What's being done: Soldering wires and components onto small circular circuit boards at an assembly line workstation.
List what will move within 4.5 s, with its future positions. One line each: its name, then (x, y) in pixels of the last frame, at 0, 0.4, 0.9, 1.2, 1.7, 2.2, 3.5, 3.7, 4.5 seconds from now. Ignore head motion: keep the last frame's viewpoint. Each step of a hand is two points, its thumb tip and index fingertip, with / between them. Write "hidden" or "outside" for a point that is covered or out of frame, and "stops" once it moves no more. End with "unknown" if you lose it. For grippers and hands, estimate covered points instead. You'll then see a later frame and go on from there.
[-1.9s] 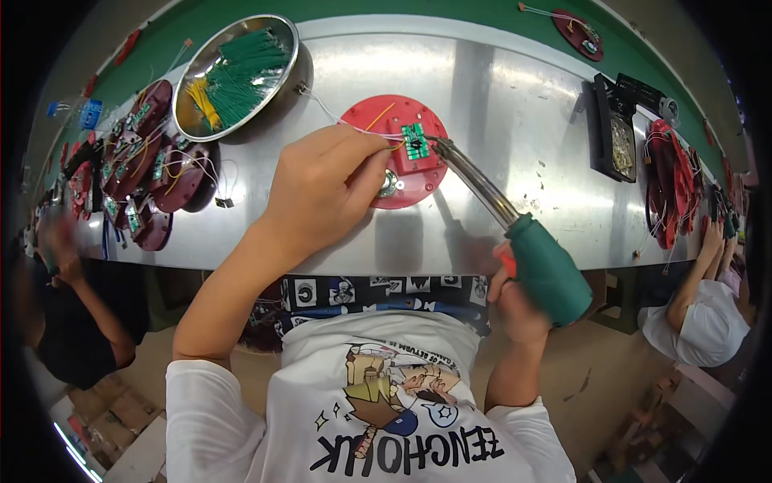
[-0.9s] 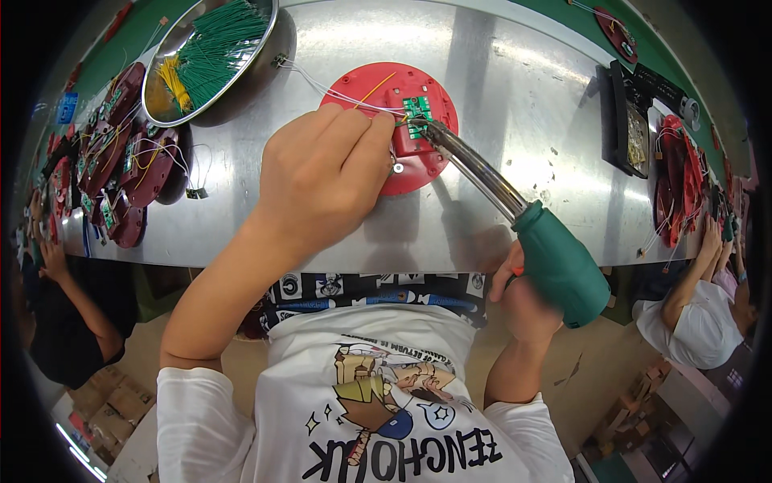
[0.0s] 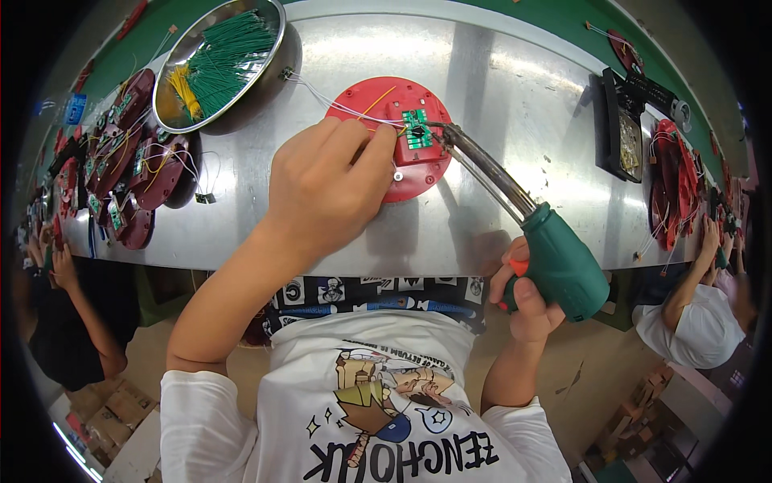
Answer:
green soldering gun: (560, 258) (548, 257) (541, 256) (544, 252) (566, 264) (624, 201) (636, 262) (606, 261) (570, 269)
red disc with circuit board: (391, 138) (391, 138) (391, 138) (391, 138) (391, 138) (337, 112) outside stops
red disc with circuit board: hidden hidden hidden hidden hidden (634, 18) (474, 149) (445, 147) (417, 150)
left hand: (377, 158)/(386, 134) (332, 134)/(334, 120) (375, 145)/(381, 136) (376, 147)/(380, 139) (372, 154)/(373, 145) (313, 135)/(315, 62) (416, 130)/(458, 89) (393, 138)/(412, 105) (403, 156)/(409, 146)
right hand: (520, 286)/(516, 246) (510, 280)/(516, 228) (500, 283)/(506, 233) (505, 281)/(508, 235) (528, 289)/(524, 241) (592, 208)/(600, 189) (614, 268)/(609, 236) (579, 279)/(577, 228) (533, 288)/(534, 246)

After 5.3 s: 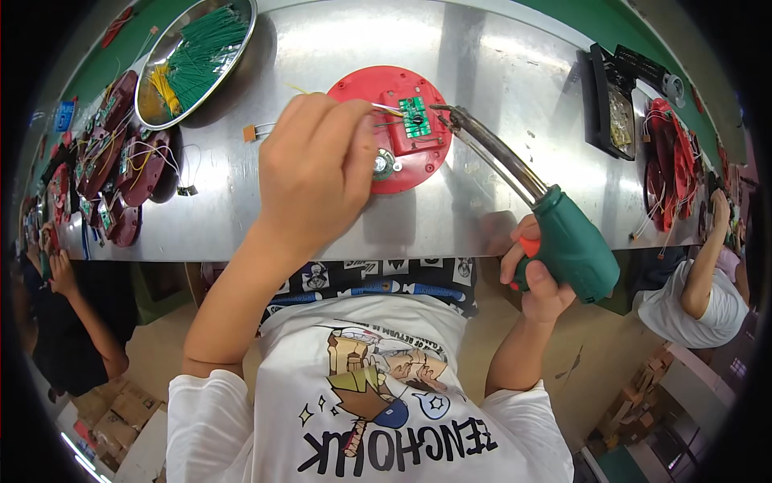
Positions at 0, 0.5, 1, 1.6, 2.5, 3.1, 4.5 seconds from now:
green soldering gun: (572, 242) (565, 246) (563, 242) (585, 237) (632, 250) (633, 251) (628, 231)
red disc with circuit board: hidden hidden hidden hidden outside outside (374, 117)
left hand: (363, 125)/(363, 113) (370, 141)/(383, 120) (375, 140)/(384, 124) (377, 144)/(386, 126) outside outside (199, 64)/(204, 57)
right hand: (533, 266)/(528, 223) (527, 273)/(525, 217) (527, 267)/(524, 222) (552, 262)/(543, 217) (608, 254)/(611, 222) (610, 252)/(602, 219) (598, 239)/(598, 200)

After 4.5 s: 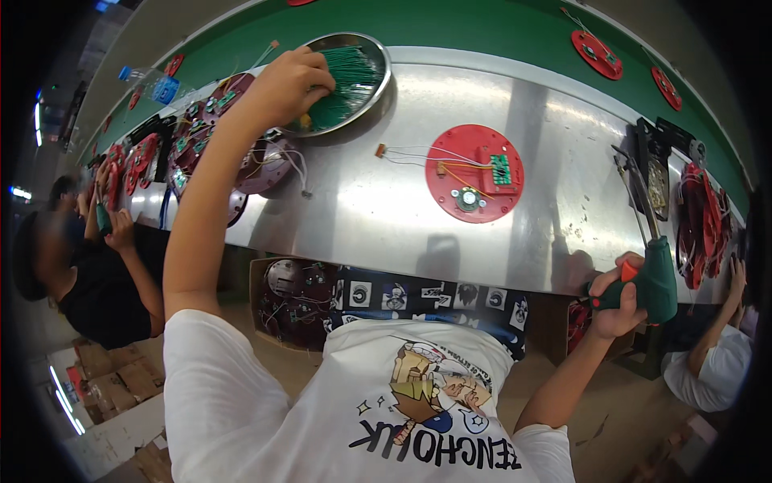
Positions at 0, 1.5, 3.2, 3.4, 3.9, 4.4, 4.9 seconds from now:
green soldering gun: (655, 278) (598, 274) (592, 271) (596, 270) (595, 277) (590, 278) (615, 281)
left hand: (323, 91)/(328, 87) (471, 180)/(472, 172) unknown
right hand: (630, 284)/(633, 253) (567, 295)/(568, 258) (560, 291)/(562, 253) (562, 293)/(563, 253) (565, 296)/(567, 255) (559, 298)/(561, 261) (584, 299)/(582, 264)

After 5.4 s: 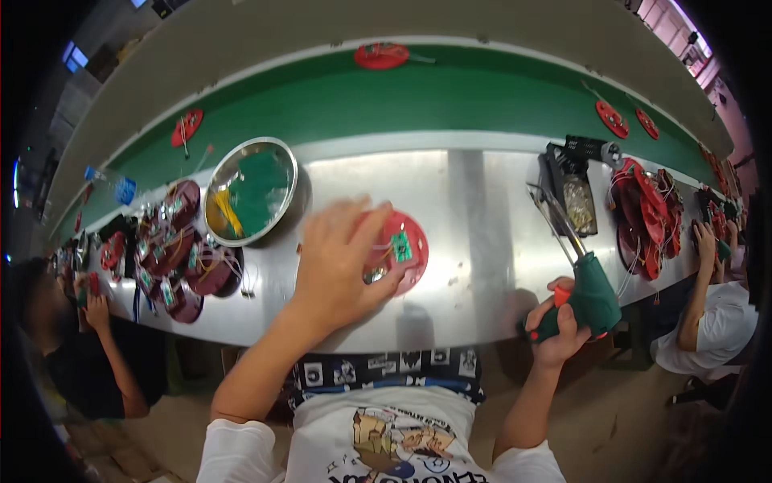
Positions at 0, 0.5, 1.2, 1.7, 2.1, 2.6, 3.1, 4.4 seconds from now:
green soldering gun: (592, 293) (598, 299) (601, 288) (604, 290) (614, 290) (602, 306) (606, 292) hidden
red disc with circuit board: (391, 252) (502, 118) stops
red disc with circuit board: (381, 54) (402, 55) (387, 289) (386, 258) stops
left hand: (387, 249)/(374, 203) (394, 63)/(390, 46) (366, 287)/(380, 270) (481, 460)/(458, 444) outside (294, 399)/(125, 229) (451, 221)/(294, 35) (294, 166)/(300, 154)
right hand: (566, 306)/(568, 277) (577, 305)/(575, 285) (577, 297)/(571, 276) (579, 298)/(570, 279) (593, 295)/(584, 274) (575, 319)/(572, 296) (580, 301)/(577, 281) (578, 280)/(564, 272)

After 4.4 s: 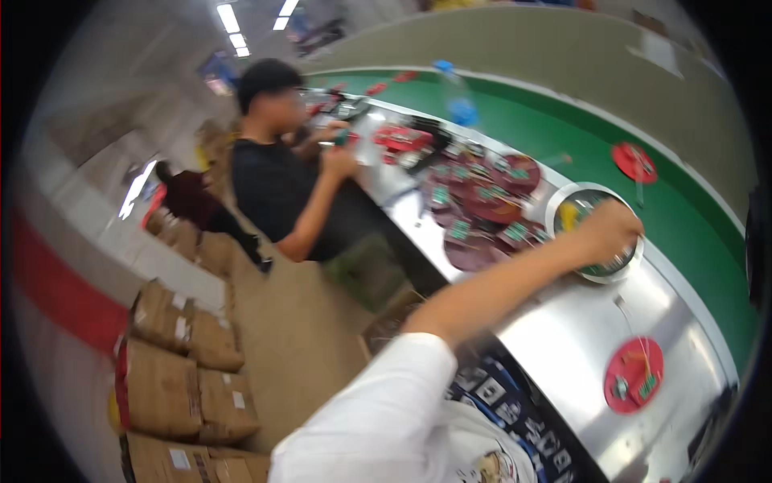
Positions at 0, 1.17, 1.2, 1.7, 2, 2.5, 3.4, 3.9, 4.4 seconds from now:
green soldering gun: hidden outside outside outside (631, 482) (644, 482) hidden hidden hidden
red disc with circuit board: (633, 374) (633, 374) (633, 374) (633, 374) (633, 374) (633, 374) (657, 368) (657, 203) (694, 200)
red disc with circuit board: (635, 162) (635, 162) (635, 162) (635, 162) (635, 162) (635, 162) (635, 162) (635, 162) (684, 278)
left hand: (625, 242)/(634, 238) (618, 372)/(626, 369) (617, 372)/(626, 369) (616, 373)/(627, 368) (616, 373)/(629, 369) (614, 374)/(629, 369) (615, 376)/(639, 359) (676, 229)/(671, 204) (688, 273)/(695, 252)
right hand: (665, 480)/(665, 468) (596, 482)/(610, 469) (596, 482)/(611, 468) outside/(621, 464) outside/(624, 460) outside/(632, 464) outside/(658, 473) outside outside

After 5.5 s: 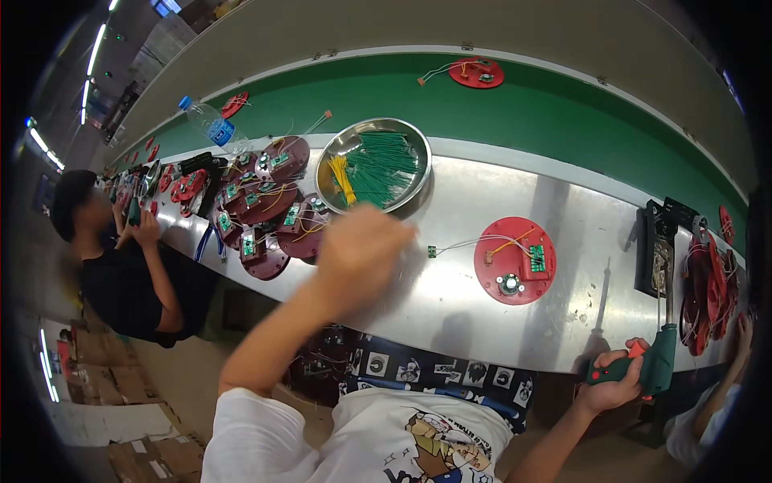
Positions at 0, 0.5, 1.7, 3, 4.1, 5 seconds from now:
green soldering gun: (657, 360) (658, 361) (595, 364) (606, 363) (601, 360) (653, 351)
left hand: (401, 246)/(409, 237) (384, 183)/(388, 178) (510, 271)/(515, 264) (459, 250)/(470, 230) (501, 271)/(505, 266) (528, 194)/(519, 156)
right hand: (642, 359)/(635, 341) (645, 360)/(641, 341) (563, 376)/(572, 350) (577, 378)/(585, 342) (571, 375)/(574, 350) (637, 356)/(627, 337)

